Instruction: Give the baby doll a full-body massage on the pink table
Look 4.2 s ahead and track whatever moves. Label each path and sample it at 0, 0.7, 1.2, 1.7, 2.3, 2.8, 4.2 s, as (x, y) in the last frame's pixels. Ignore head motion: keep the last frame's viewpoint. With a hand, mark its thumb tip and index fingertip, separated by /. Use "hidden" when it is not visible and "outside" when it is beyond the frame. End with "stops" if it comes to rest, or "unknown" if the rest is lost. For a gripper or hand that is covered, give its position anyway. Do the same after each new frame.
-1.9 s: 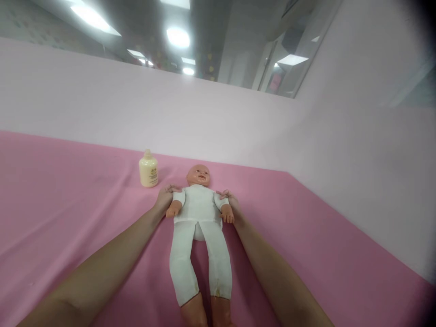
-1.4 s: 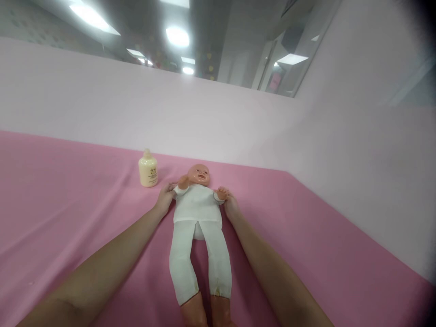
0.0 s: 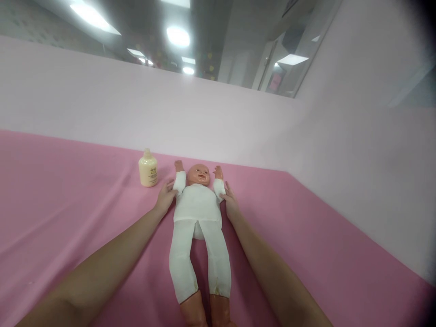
left hand: (177, 191)/(174, 179) (178, 191)/(177, 188) (180, 189)/(180, 182) stops
right hand: (220, 194)/(223, 180) (220, 193)/(219, 192) (221, 192)/(222, 185) (221, 192)/(221, 184) (220, 195)/(220, 184) (221, 196)/(223, 190) (219, 194)/(219, 183)

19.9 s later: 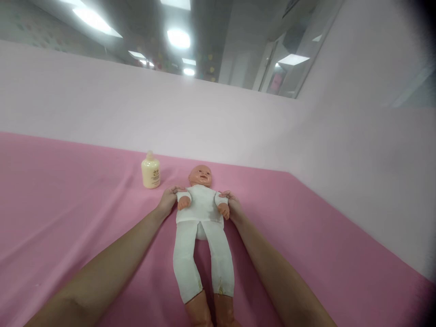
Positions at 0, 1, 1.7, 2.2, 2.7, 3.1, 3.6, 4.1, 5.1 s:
left hand: (182, 196)/(183, 190) (179, 189)/(178, 185) (180, 193)/(179, 185) (180, 195)/(181, 186) (181, 192)/(179, 184) (181, 191)/(174, 180) (180, 192)/(181, 184) stops
right hand: (221, 198)/(222, 196) (224, 193)/(222, 188) (222, 198)/(222, 187) (223, 199)/(224, 189) (221, 194)/(220, 191) (223, 193)/(225, 188) (222, 194)/(221, 188) stops

